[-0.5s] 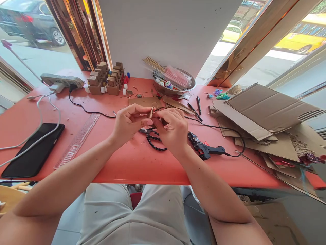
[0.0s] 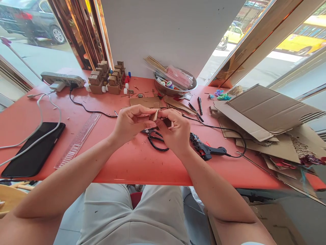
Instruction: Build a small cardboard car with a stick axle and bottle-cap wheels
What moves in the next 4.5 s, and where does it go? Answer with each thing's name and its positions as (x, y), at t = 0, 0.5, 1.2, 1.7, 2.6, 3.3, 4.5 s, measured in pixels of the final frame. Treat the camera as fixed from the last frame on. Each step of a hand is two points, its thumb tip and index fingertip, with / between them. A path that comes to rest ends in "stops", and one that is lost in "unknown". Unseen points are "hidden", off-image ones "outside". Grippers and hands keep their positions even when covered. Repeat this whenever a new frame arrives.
left hand: (162, 130)/(155, 116) (161, 127)/(155, 115) (163, 125)/(157, 113) (161, 124)/(155, 111) (161, 126)/(157, 115) (160, 124)/(157, 111) (158, 117)/(153, 118)
right hand: (152, 116)/(148, 119) (148, 118)/(149, 120) (152, 114)/(153, 118) (159, 107)/(158, 110) (152, 120)/(152, 126) (151, 117)/(150, 119) (155, 114)/(150, 119)

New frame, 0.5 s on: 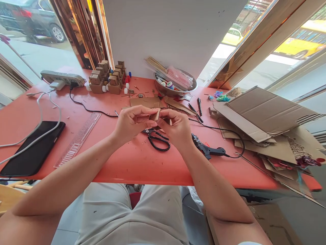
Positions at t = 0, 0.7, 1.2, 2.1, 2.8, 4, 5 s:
left hand: (162, 128)/(156, 115) (163, 125)/(158, 113) (161, 124)/(155, 112) (161, 126)/(158, 115) (160, 124)/(158, 111) (159, 118)/(153, 119) (154, 111)/(141, 113)
right hand: (149, 118)/(150, 120) (152, 114)/(153, 119) (159, 107)/(158, 111) (153, 120)/(152, 126) (151, 117)/(150, 120) (155, 114)/(150, 119) (161, 110)/(157, 112)

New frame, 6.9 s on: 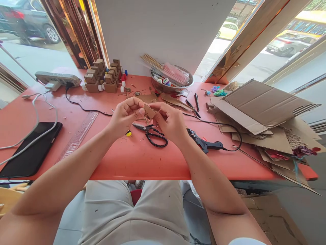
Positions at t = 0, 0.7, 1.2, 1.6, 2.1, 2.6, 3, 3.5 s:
left hand: (149, 110)/(141, 110) (153, 107)/(146, 118) (152, 107)/(141, 117) (153, 109)/(141, 118) (152, 109)/(144, 117) (152, 110)/(147, 113) (148, 115)/(145, 119) (141, 120)/(138, 125)
right hand: (147, 110)/(144, 111) (152, 112)/(146, 114) (146, 115)/(143, 117) (146, 115)/(145, 118) (146, 115)/(145, 120) (149, 113)/(147, 117) (150, 113)/(146, 119) (145, 118)/(145, 124)

